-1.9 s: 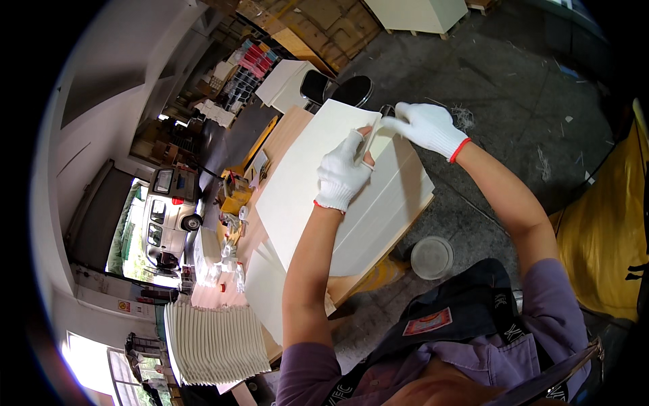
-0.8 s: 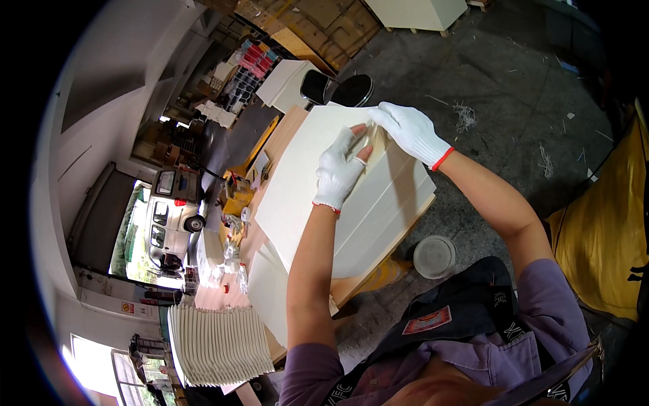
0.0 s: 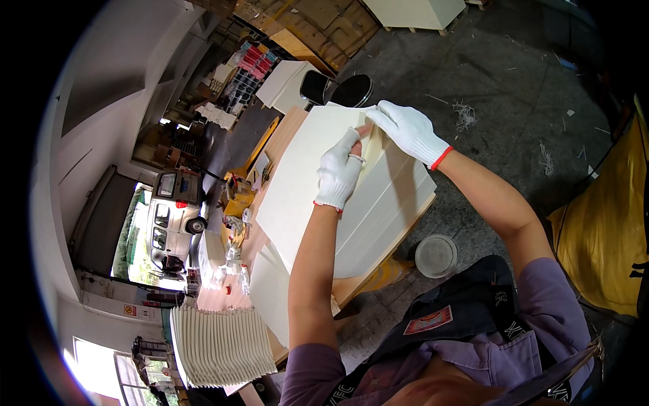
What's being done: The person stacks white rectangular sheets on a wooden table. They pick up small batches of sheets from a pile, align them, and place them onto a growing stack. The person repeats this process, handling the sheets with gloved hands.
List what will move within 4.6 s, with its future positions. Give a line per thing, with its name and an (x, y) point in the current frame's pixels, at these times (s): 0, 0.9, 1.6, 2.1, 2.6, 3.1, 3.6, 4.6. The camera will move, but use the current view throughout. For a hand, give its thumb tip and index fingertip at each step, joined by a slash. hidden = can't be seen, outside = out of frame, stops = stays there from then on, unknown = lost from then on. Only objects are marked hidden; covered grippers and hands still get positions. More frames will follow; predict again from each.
right hand: (373, 114)/(379, 118) (375, 113)/(380, 119) (369, 119)/(374, 122) (376, 113)/(375, 117) (376, 116)/(376, 117) (375, 116)/(376, 117) (376, 114)/(378, 118) (384, 138)/(398, 127)

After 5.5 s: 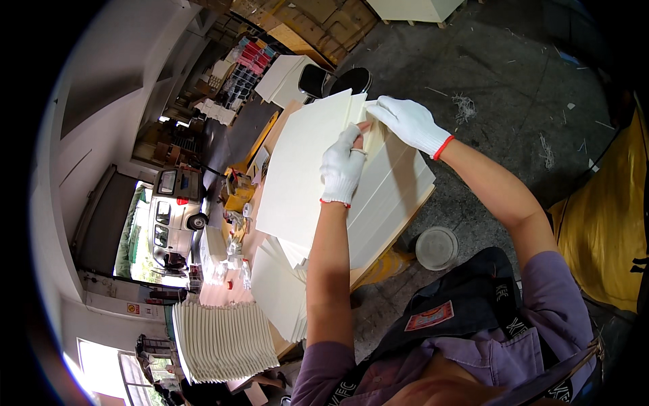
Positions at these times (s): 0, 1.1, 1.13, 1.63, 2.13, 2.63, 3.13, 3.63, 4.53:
batch of white sheets: (306, 167) (309, 166) (309, 166) (307, 169) (310, 177) (351, 214) (239, 282) (276, 287) (268, 284)
batch of white sheets: hidden hidden hidden hidden hidden (300, 200) (300, 200) (300, 200) (326, 179)
left hand: (370, 139)/(365, 124) (372, 143)/(369, 128) (371, 142)/(370, 127) (368, 143)/(356, 119) (337, 268)/(328, 224) (336, 266)/(345, 249) (276, 323)/(270, 315) (290, 309)/(289, 307) (304, 267)/(286, 245)
right hand: (375, 109)/(375, 109) (376, 109)/(381, 112) (375, 108)/(382, 112) (372, 111)/(369, 128) (368, 130)/(367, 134) (451, 116)/(444, 127) (309, 207)/(307, 204) (382, 223)/(372, 224) (404, 133)/(412, 120)

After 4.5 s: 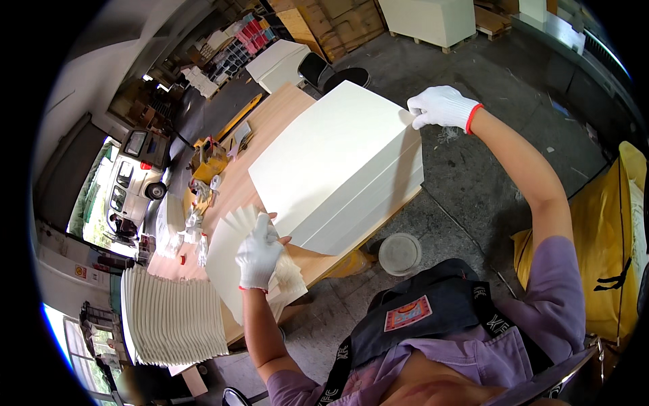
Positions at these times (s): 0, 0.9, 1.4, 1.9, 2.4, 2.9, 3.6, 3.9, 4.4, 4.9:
batch of white sheets: (330, 154) (331, 147) (324, 147) (314, 145) stops
left hand: (288, 242)/(272, 215) (313, 102)/(301, 108) (369, 128)/(364, 119) (372, 126)/(375, 111) (377, 128)/(373, 109) (384, 133)/(378, 114) (385, 133)/(379, 117) (384, 129)/(382, 115) (387, 132)/(379, 118) (381, 137)/(387, 113)
right hand: (419, 127)/(427, 118) (414, 130)/(419, 120) (396, 118)/(413, 111) (391, 90)/(396, 106) (392, 92)/(395, 106) (392, 94)/(395, 103) (392, 94)/(397, 103) (393, 94)/(399, 105) (392, 95)/(399, 105) (408, 105)/(421, 113)

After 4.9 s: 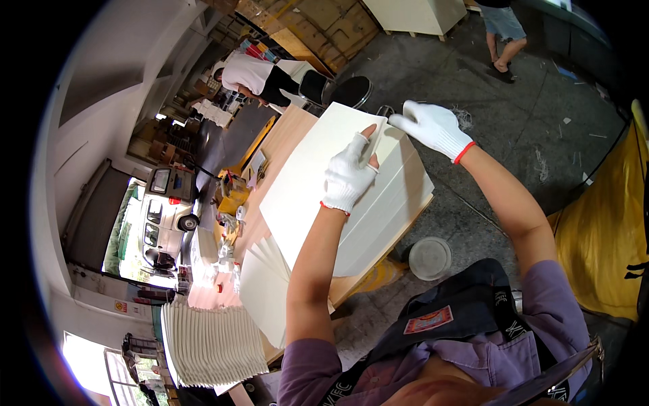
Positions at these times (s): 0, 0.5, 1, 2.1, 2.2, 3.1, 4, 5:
left hand: (372, 158)/(373, 132) (371, 141)/(369, 125) (378, 150)/(372, 132) (373, 143)/(371, 127) (377, 147)/(374, 132) (382, 153)/(377, 136) (373, 147)/(371, 134) (381, 154)/(376, 137)
right hand: (394, 118)/(411, 121) (378, 131)/(390, 124) (380, 116)/(385, 118) (380, 118)/(386, 120) (382, 118)/(388, 119) (384, 118)/(390, 120) (376, 122)/(382, 126) (386, 117)/(384, 118)

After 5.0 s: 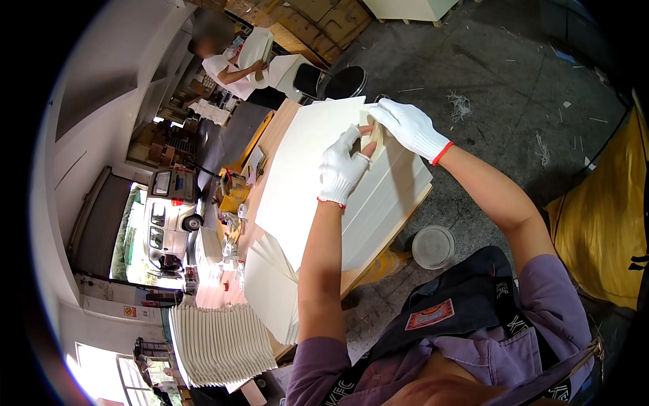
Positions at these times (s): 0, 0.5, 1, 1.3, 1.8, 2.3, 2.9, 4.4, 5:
left hand: (373, 147)/(368, 131) (374, 147)/(369, 132) (371, 144)/(366, 127) (372, 152)/(370, 129) (366, 137)/(362, 117) (373, 148)/(366, 130) (373, 149)/(368, 134) (377, 150)/(374, 130) (347, 231)/(358, 210)
right hand: (376, 110)/(375, 110) (375, 111)/(379, 113) (373, 112)/(378, 113) (373, 111)/(382, 115) (380, 127)/(388, 118) (375, 112)/(376, 113) (376, 113)/(376, 112) (378, 112)/(389, 117) (357, 130)/(357, 138)

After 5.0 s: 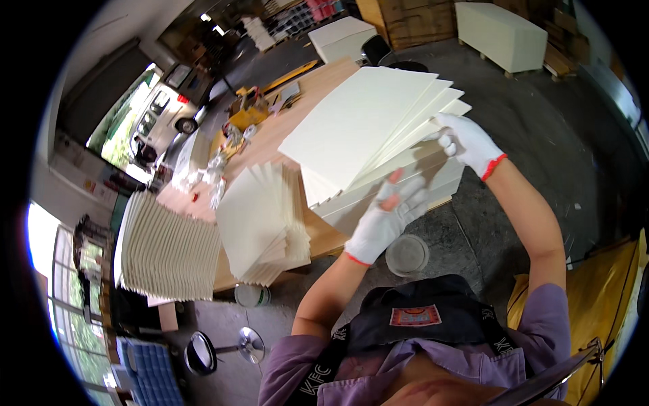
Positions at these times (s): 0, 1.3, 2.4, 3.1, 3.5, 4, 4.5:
batch of white sheets: (363, 127) (220, 190) (256, 214) stops
left hand: (394, 192)/(408, 179) (228, 242)/(228, 236) (273, 260)/(269, 248) (430, 129)/(435, 122) (436, 138)/(438, 123) stops
right hand: (438, 116)/(431, 121) (363, 147)/(345, 152) (474, 161)/(460, 160) (454, 114)/(461, 122) (461, 110)/(459, 122) stops

